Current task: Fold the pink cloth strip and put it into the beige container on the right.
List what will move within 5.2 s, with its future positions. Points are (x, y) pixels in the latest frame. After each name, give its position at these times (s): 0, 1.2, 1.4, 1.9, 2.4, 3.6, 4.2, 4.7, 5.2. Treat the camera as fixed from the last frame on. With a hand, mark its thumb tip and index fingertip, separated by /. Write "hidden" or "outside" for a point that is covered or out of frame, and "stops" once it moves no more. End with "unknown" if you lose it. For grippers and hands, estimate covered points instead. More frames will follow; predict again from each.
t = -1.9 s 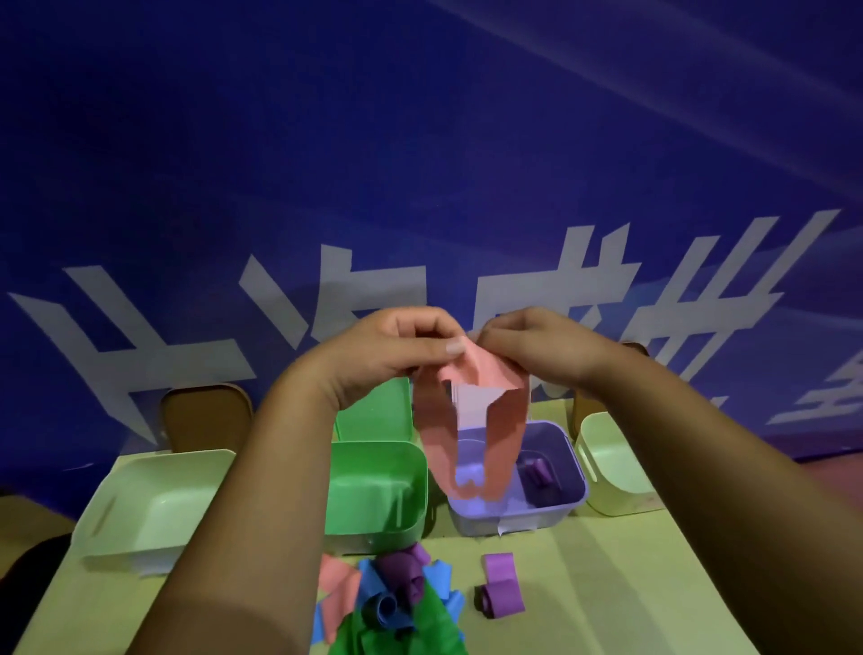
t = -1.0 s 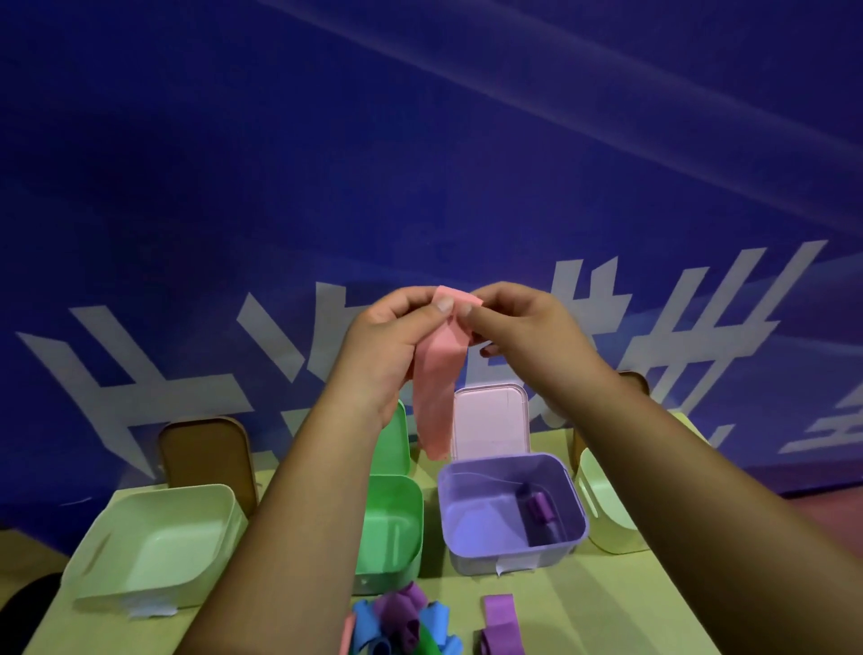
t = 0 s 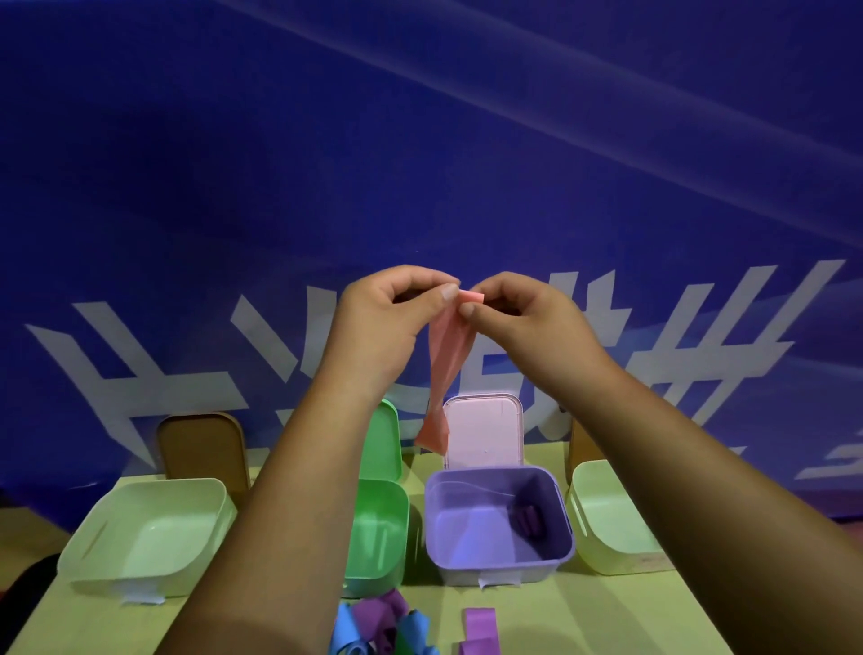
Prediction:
pink cloth strip: (448, 362) (498, 365) (497, 363) (504, 364) (505, 366) (518, 387) (509, 376) (505, 365) (515, 399)
left hand: (447, 286)/(452, 279) (484, 435)/(487, 415) (499, 443)/(494, 441) (492, 445)/(497, 442) (496, 444)/(499, 427) (503, 292)/(514, 290) (501, 279)/(506, 279) (493, 282)/(499, 282) (506, 282)/(506, 289)
right hand: (468, 301)/(463, 302) (545, 292)/(537, 295) (540, 296)/(532, 295) (525, 283)/(520, 288) (525, 282)/(520, 286) (529, 298)/(528, 299) (525, 285)/(516, 292) (523, 281)/(515, 287) (534, 285)/(525, 292)

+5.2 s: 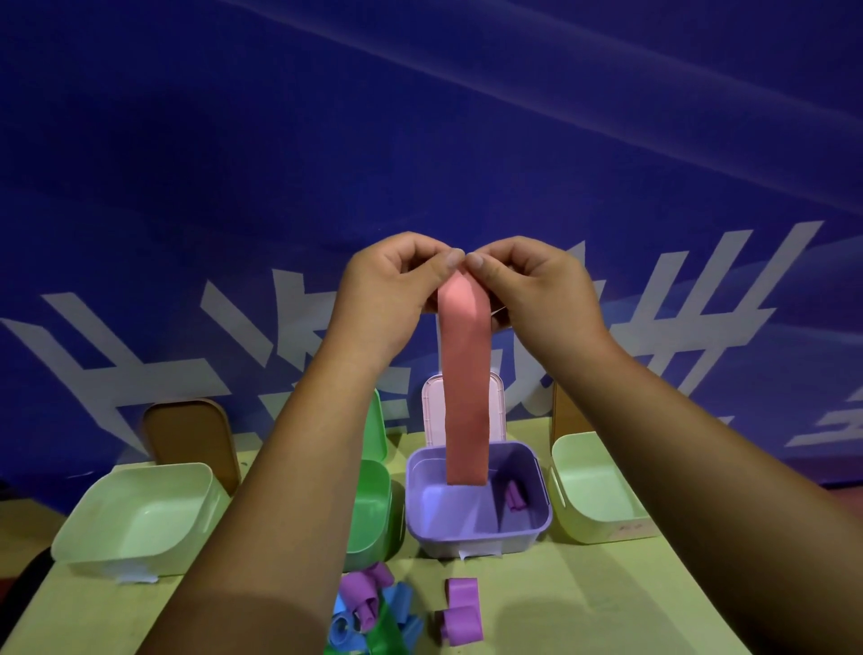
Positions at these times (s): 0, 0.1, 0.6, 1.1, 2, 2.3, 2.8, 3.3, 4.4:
pink cloth strip: (465, 371) (466, 368) (451, 358) (450, 358) (455, 366) (452, 361) (456, 360) (452, 364) (437, 363)
left hand: (452, 254)/(453, 261) (454, 259)/(455, 262) (449, 271)/(448, 260) (443, 278)/(439, 258) (444, 283)/(435, 270) (441, 281)/(431, 262) (442, 283)/(431, 263) (437, 288)/(427, 269) (428, 293)/(424, 286)
right hand: (480, 256)/(473, 264) (481, 258)/(474, 267) (474, 269)/(466, 270) (465, 273)/(458, 272) (466, 288)/(464, 267) (464, 282)/(460, 268) (463, 277)/(458, 269) (460, 283)/(457, 267) (448, 290)/(446, 279)

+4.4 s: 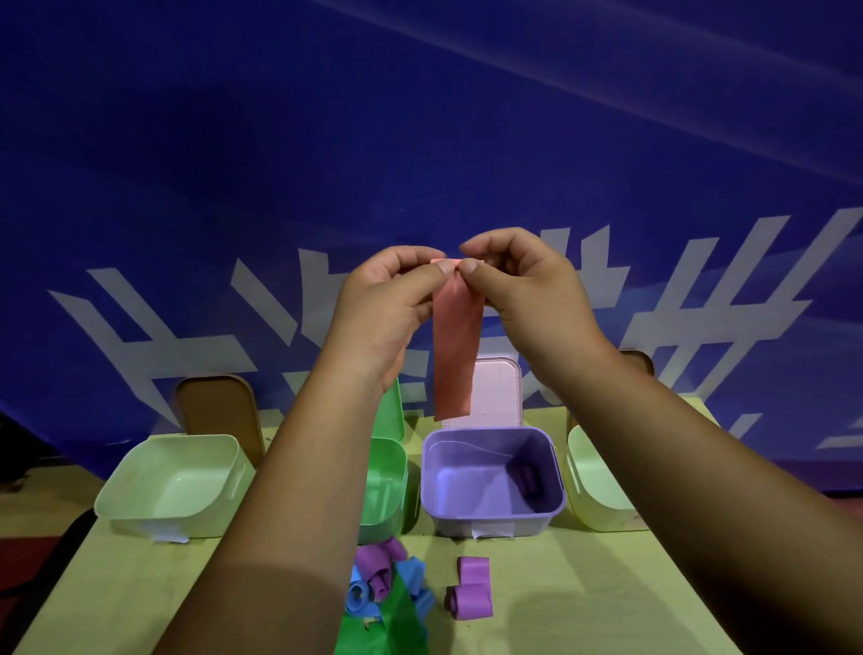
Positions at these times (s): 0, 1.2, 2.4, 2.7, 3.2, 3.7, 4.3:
pink cloth strip: (456, 338) (461, 339) (465, 336) (466, 341) (474, 345) (483, 336) (471, 316)
right hand: (468, 267)/(466, 255) (479, 258)/(476, 259) (490, 264)/(484, 268) (483, 269)/(482, 261) (475, 275)/(481, 255) (492, 256)/(482, 264) (490, 253)/(485, 247)

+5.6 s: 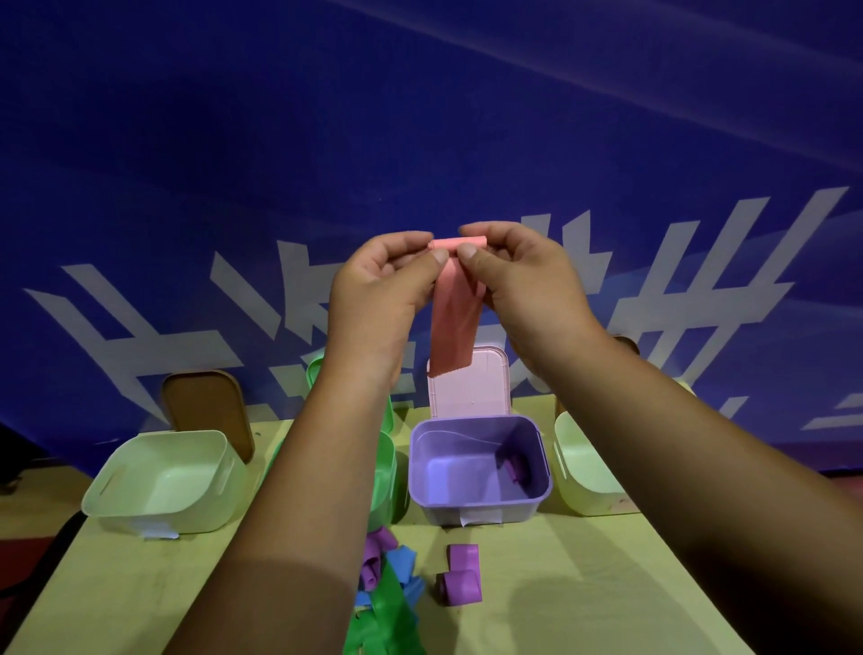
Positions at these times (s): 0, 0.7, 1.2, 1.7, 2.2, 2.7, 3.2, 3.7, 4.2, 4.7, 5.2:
pink cloth strip: (456, 303) (469, 308) (467, 303) (460, 306) (446, 302) (435, 295) (417, 287) (413, 282) (420, 269) (442, 274) (520, 304)
left hand: (438, 259)/(428, 246) (444, 275)/(438, 248) (444, 264)/(434, 259) (433, 273)/(421, 258) (428, 265)/(417, 258) (418, 272)/(407, 258) (413, 259)/(405, 246) (418, 251)/(411, 257) (420, 265)/(413, 246) (434, 284)/(426, 265) (508, 313)/(501, 296)
right hand: (469, 248)/(464, 236) (474, 247)/(466, 255) (471, 267)/(471, 244) (466, 256)/(464, 254) (455, 265)/(463, 246) (448, 257)/(450, 248) (439, 246)/(438, 249) (431, 260)/(434, 241) (445, 249)/(439, 250) (452, 288)/(457, 267) (498, 324)/(523, 301)

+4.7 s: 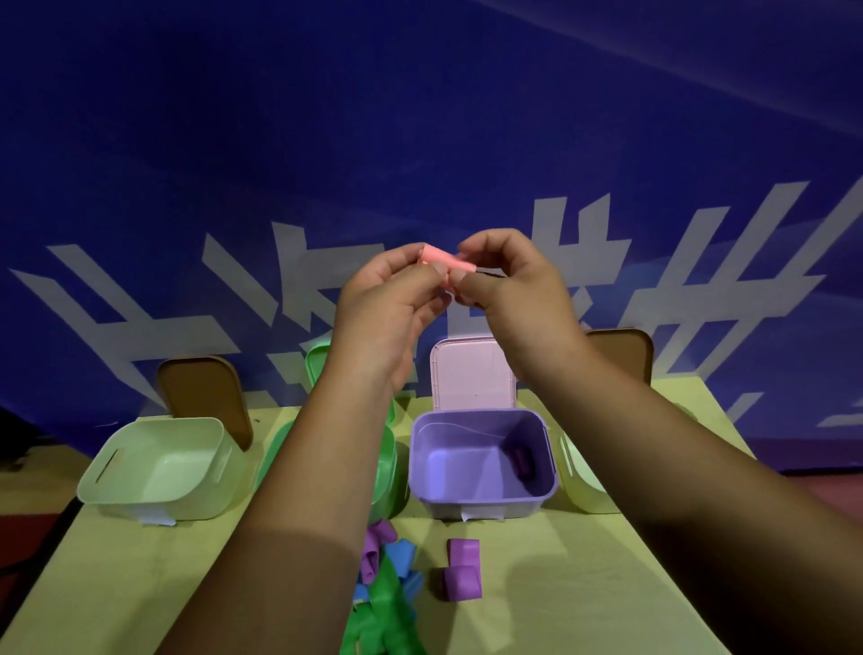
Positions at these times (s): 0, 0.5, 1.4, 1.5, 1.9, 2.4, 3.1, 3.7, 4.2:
pink cloth strip: (448, 263) (522, 297) (660, 362) (664, 379) (658, 427) (652, 456) (645, 454) stops
left hand: (439, 273)/(429, 252) (519, 306)/(511, 287) (658, 363)/(651, 349) (663, 376)/(655, 367) (660, 424)/(656, 427) (647, 446)/(651, 457) (646, 453)/(638, 458) (645, 446)/(632, 458) (629, 427)/(627, 432)
right hand: (458, 278)/(464, 254) (507, 318)/(536, 293) (654, 381)/(668, 374) (659, 396)/(672, 384) (704, 428)/(695, 418) (720, 435)/(713, 430) (717, 437)/(710, 433) (717, 429)/(710, 435) (696, 415)/(688, 420)

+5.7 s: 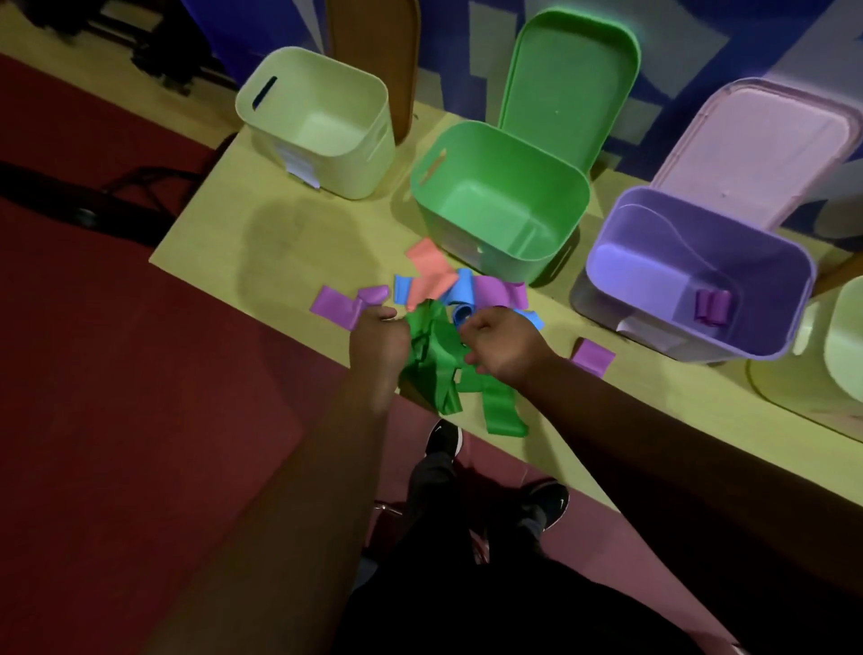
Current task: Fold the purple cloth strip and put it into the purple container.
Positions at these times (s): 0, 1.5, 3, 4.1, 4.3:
purple cloth strip: (345, 305) (389, 202) (669, 172) (633, 139) (648, 135)
left hand: (402, 328)/(396, 317) (390, 213)/(388, 172) outside outside outside
right hand: (469, 332)/(463, 345) (410, 196)/(402, 219) (698, 87)/(713, 127) (706, 37)/(682, 42) (691, 48)/(686, 40)

